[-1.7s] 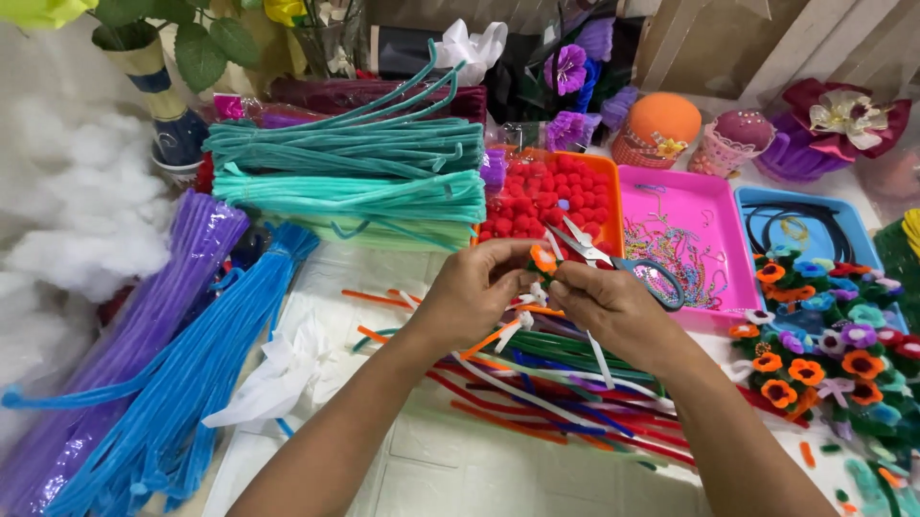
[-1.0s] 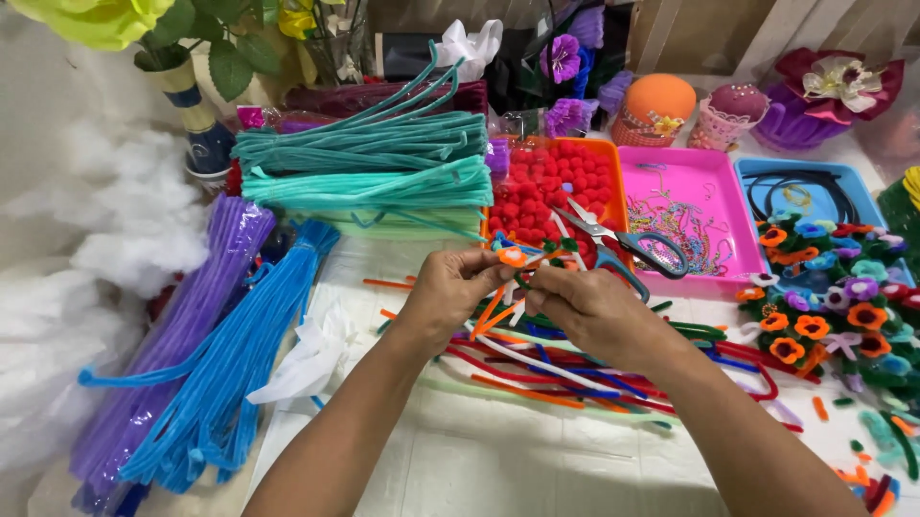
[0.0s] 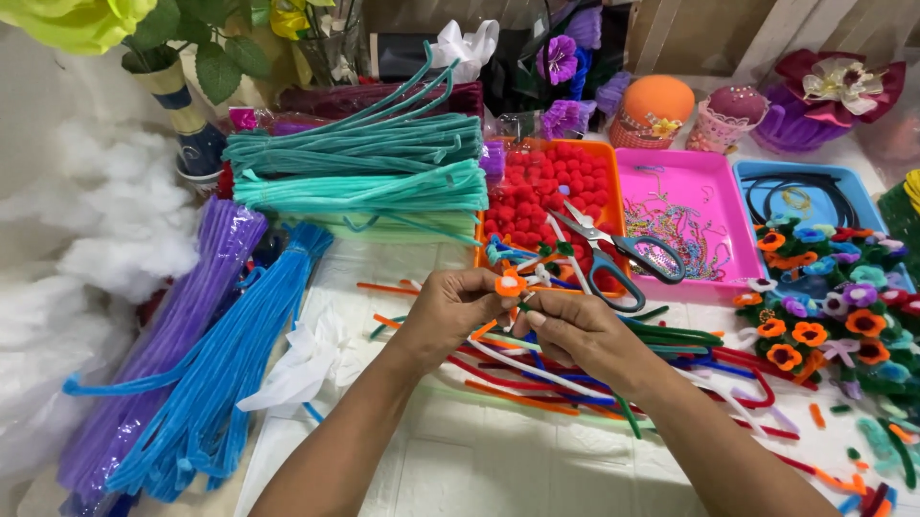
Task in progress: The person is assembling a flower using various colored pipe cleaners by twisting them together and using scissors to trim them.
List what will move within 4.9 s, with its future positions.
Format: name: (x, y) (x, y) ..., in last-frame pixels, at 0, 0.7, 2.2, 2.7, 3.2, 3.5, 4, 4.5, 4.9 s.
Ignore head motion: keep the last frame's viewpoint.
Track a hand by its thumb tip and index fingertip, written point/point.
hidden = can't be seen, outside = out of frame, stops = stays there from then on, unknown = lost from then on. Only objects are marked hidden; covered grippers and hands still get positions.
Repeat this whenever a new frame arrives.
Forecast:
orange pipe cleaner flower with green stem: (512, 289) (514, 290) (506, 278) (501, 273) (511, 275) (523, 280) (527, 279) (527, 275) (512, 264)
small green pipe cleaner leaf piece: (555, 251) (555, 251) (551, 254) (550, 259) (516, 297) (518, 298) (517, 286) (516, 280) (503, 270)
left hand: (517, 298)/(519, 297) (524, 303)/(534, 299) (505, 288)/(507, 287) (496, 280)/(500, 271) (508, 285)/(509, 274) (515, 291)/(517, 279) (519, 294)/(515, 274) (507, 287)/(511, 270) (494, 278)/(496, 265)
right hand: (532, 315)/(514, 337) (533, 315)/(523, 339) (566, 248)/(578, 243) (574, 262)/(562, 265) (538, 299)/(525, 308) (530, 288)/(524, 294) (530, 281)/(518, 286) (534, 287)/(526, 283) (510, 284)/(504, 275)

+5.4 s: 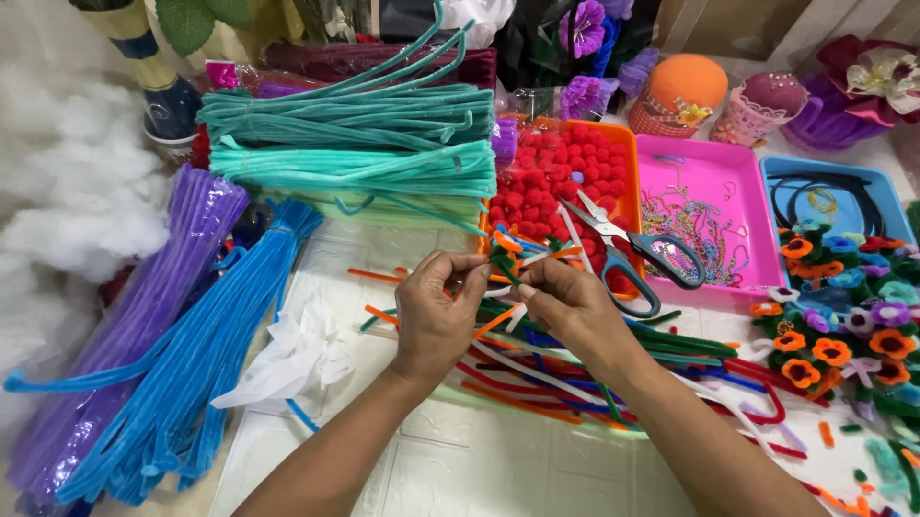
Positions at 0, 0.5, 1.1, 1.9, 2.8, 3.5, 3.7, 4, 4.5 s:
orange pipe cleaner flower with green stem: (505, 250) (525, 276) (566, 307) (536, 274) (527, 275) (487, 274) (498, 265) (496, 268) (498, 275)
small green pipe cleaner leaf piece: (502, 263) (514, 283) (549, 305) (518, 276) (513, 284) (503, 280) (506, 278) (510, 279) (512, 287)
left hand: (485, 267)/(484, 263) (497, 279)/(504, 279) (537, 313)/(536, 306) (505, 284)/(506, 284) (522, 293)/(523, 282) (521, 298)/(518, 282) (512, 294)/(519, 279) (506, 290)/(514, 282) (516, 298)/(515, 293)
right hand: (522, 295)/(514, 297) (537, 322)/(538, 328) (572, 281)/(568, 294) (525, 302)/(523, 326) (534, 304)/(532, 318) (517, 310)/(516, 326) (522, 306)/(518, 325) (528, 300)/(523, 315) (522, 310)/(508, 327)

